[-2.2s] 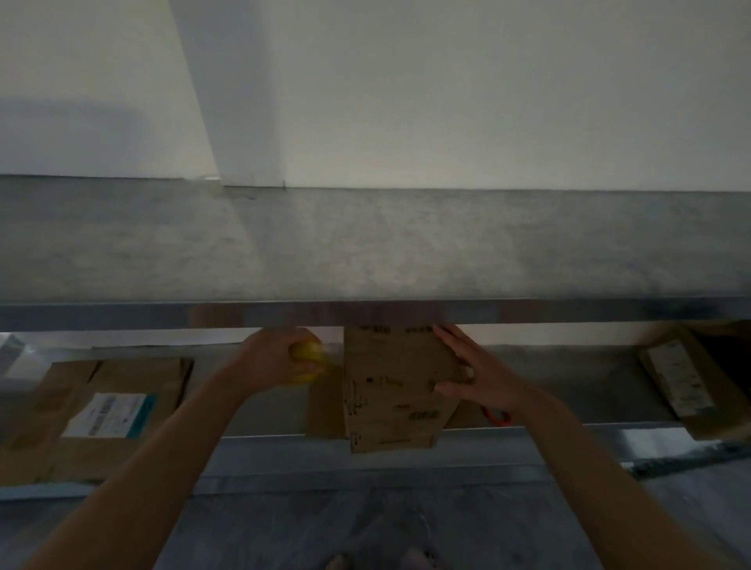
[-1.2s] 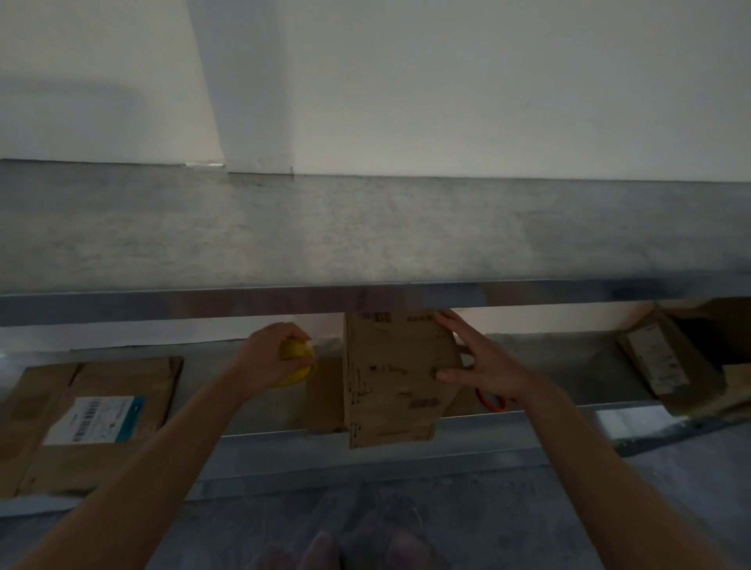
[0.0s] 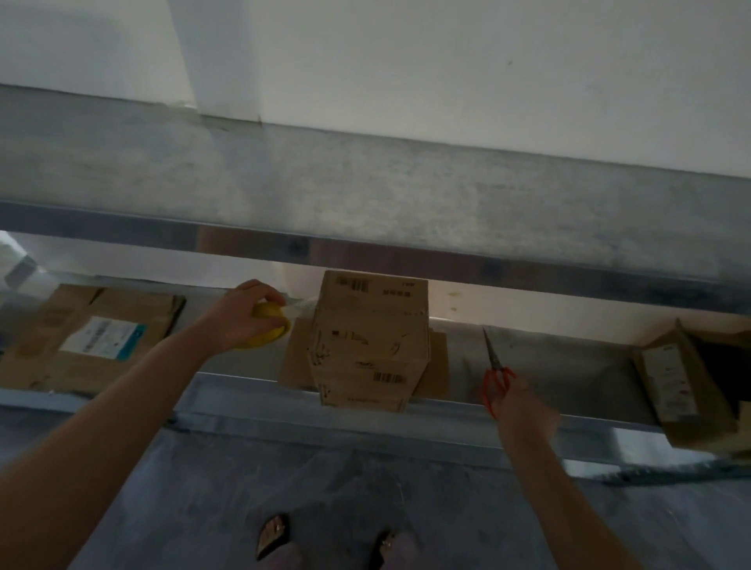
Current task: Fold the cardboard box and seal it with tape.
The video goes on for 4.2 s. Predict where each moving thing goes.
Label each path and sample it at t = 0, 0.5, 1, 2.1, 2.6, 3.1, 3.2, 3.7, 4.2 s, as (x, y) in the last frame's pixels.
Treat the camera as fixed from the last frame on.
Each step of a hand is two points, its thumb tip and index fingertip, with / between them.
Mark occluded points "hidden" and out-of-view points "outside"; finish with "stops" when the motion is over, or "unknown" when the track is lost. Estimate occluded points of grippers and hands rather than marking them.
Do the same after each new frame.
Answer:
yellow tape roll: (263, 324) (252, 316) (254, 313) (256, 311) (258, 308) (261, 313) (263, 318) (257, 325) (254, 317)
red-handled scissors: (496, 376) (337, 418) (288, 379) (290, 370) (325, 439) (479, 385) (477, 374) (468, 367) (457, 375)
left hand: (286, 322)/(286, 301) (279, 316)/(284, 296) (278, 310)/(285, 294) (277, 310)/(282, 295) (282, 308)/(286, 293) (286, 312)/(286, 297) (285, 315)/(286, 301) (284, 322)/(285, 305) (280, 314)/(283, 297)
right hand: (493, 377)/(506, 391) (322, 447)/(340, 440) (277, 363)/(285, 376) (283, 357)/(296, 377) (314, 442)/(341, 443) (471, 395)/(490, 403) (469, 383)/(480, 392) (477, 390)/(485, 373) (294, 299)/(325, 274)

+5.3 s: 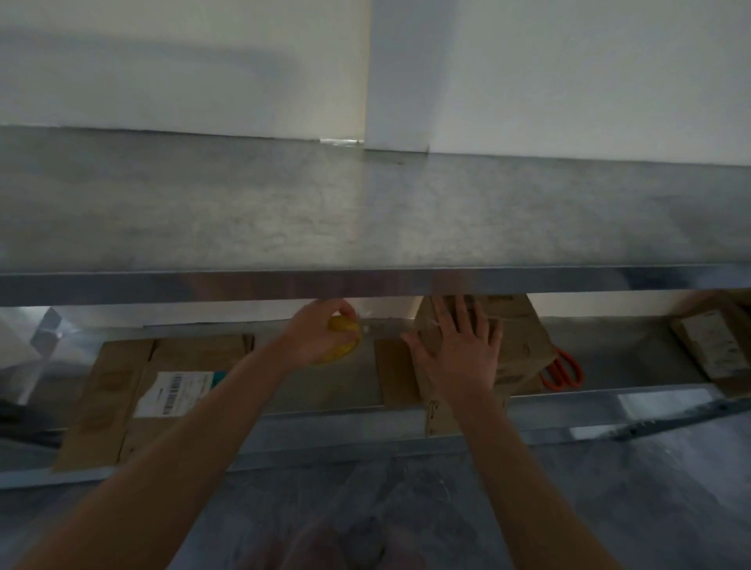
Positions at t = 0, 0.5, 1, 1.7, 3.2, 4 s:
yellow tape roll: (338, 337) (344, 379) (308, 394) (279, 363) (294, 366) (294, 366)
left hand: (357, 333)/(356, 319) (370, 390)/(358, 369) (322, 418)/(321, 370) (305, 384)/(297, 366) (461, 354)/(437, 312) (469, 348)/(447, 323)
right hand: (408, 329)/(438, 292) (370, 394)/(373, 359) (337, 396)/(340, 395) (348, 403)/(349, 409) (505, 343)/(501, 311) (528, 356)/(529, 309)

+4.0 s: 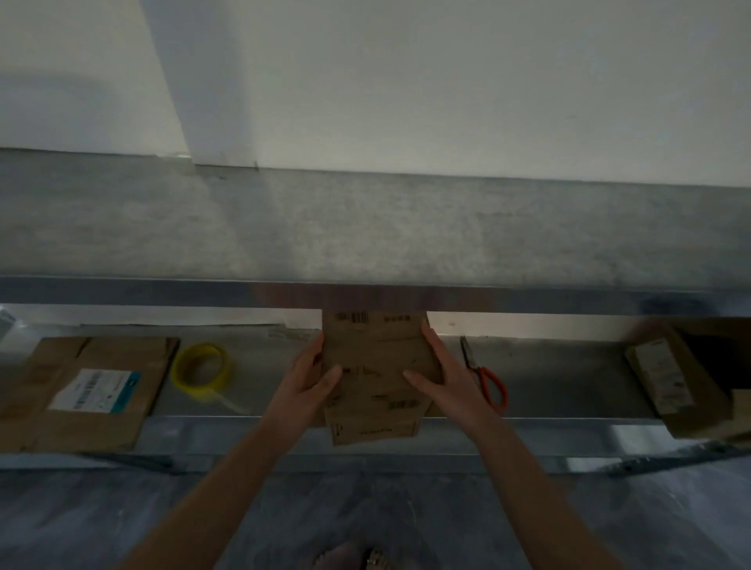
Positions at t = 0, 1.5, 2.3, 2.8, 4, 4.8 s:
small brown cardboard box: (375, 370) (353, 392) (352, 378) (351, 384) stops
yellow tape roll: (202, 370) (202, 370) (202, 370) (202, 370) (189, 380) (123, 445)
left hand: (337, 363)/(328, 336) (329, 429)/(319, 368) (325, 412)/(313, 354) (269, 434)/(268, 359) (143, 437)/(178, 411) (116, 457)/(149, 426)
right hand: (402, 374)/(420, 326) (352, 438)/(393, 349) (352, 421)/(380, 347) (296, 425)/(309, 362) (233, 413)/(244, 405) (230, 449)/(234, 433)

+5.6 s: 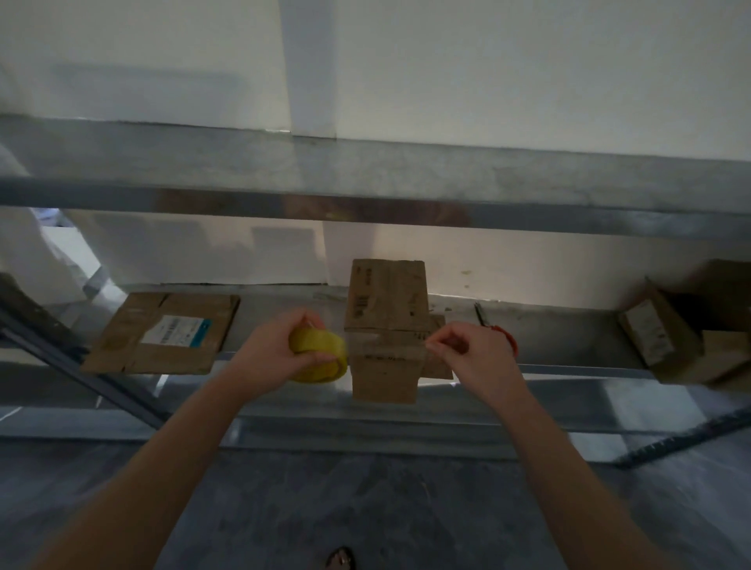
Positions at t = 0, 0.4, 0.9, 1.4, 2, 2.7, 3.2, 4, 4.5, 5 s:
small brown cardboard box: (388, 327) (388, 327) (388, 327) (388, 327) (373, 316) stops
yellow tape roll: (318, 355) (297, 325) (301, 338) (312, 344) (300, 343) (277, 330) (277, 328) (291, 346) (268, 336) (266, 334)
red-handled scissors: (498, 333) (498, 333) (498, 333) (498, 333) (498, 333) (498, 333) (498, 333) (485, 336) (427, 370) (304, 407)
left hand: (331, 354)/(325, 328) (315, 335)/(315, 313) (318, 331)/(322, 317) (328, 339)/(333, 327) (315, 343)/(321, 324) (293, 330)/(301, 317) (297, 329)/(308, 303) (312, 340)/(316, 322) (294, 330)/(300, 312) (294, 328)/(297, 321)
right hand: (428, 344)/(426, 342) (429, 325)/(429, 326) (440, 328)/(441, 325) (435, 337)/(433, 330) (391, 313)/(400, 289) (394, 318)/(399, 295) (448, 338)/(459, 322) (486, 339)/(496, 349) (424, 384)/(439, 370) (296, 414)/(309, 408)

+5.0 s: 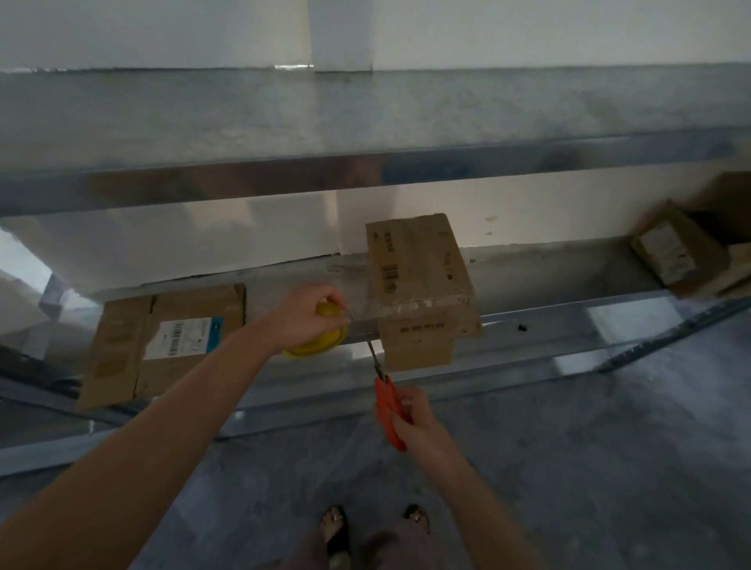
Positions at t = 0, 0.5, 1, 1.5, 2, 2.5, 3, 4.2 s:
yellow tape roll: (316, 328) (314, 326) (324, 322) (330, 323) (334, 326) (332, 330) (315, 327) (291, 312)
red-handled scissors: (387, 402) (390, 374) (390, 360) (480, 391) (504, 301) (494, 287) (502, 289) (502, 289)
left hand: (348, 315)/(346, 306) (349, 312)/(347, 303) (355, 312)/(353, 303) (358, 313)/(356, 304) (359, 313)/(355, 304) (360, 315)/(356, 306) (347, 311)/(346, 304) (307, 319)/(308, 304)
right hand: (377, 410)/(386, 400) (375, 367)/(375, 376) (390, 358)/(392, 371) (476, 394)/(483, 370) (512, 303)/(526, 301) (505, 285)/(499, 274) (377, 307)/(399, 277) (311, 344)/(331, 318)

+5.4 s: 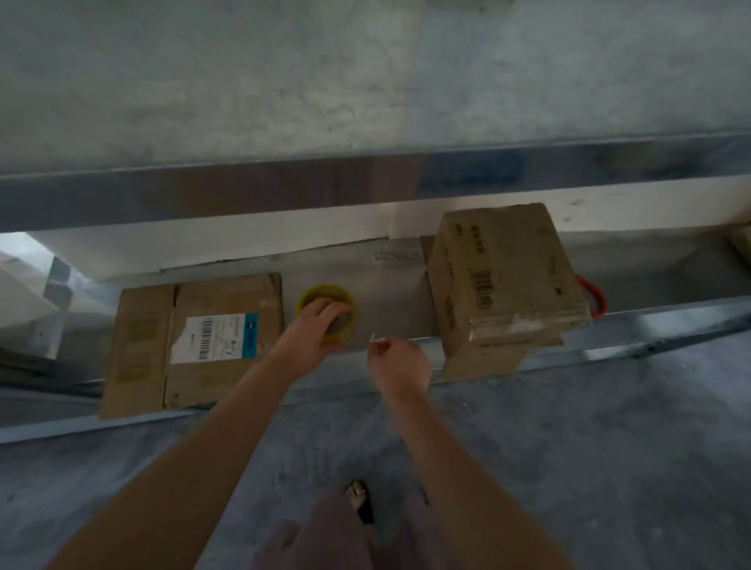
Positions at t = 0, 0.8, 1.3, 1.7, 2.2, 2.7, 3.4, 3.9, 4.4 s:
small brown cardboard box: (505, 286) (505, 286) (505, 286) (513, 300) (512, 297) (512, 297) (511, 299) (511, 298) (525, 300)
left hand: (344, 345)/(347, 309) (369, 359)/(359, 315) (522, 373)/(476, 307) (517, 340)/(480, 303) (532, 323)/(485, 296) (518, 330)/(494, 296) (488, 338)/(496, 290) (500, 338)/(503, 290) (495, 289)/(464, 232)
right hand: (378, 339)/(380, 350) (374, 381)/(385, 358) (561, 343)/(572, 296) (568, 333)/(574, 300) (549, 319)/(574, 295) (569, 330)/(570, 296) (582, 331)/(575, 302) (574, 328)/(573, 302) (574, 334)/(586, 328)

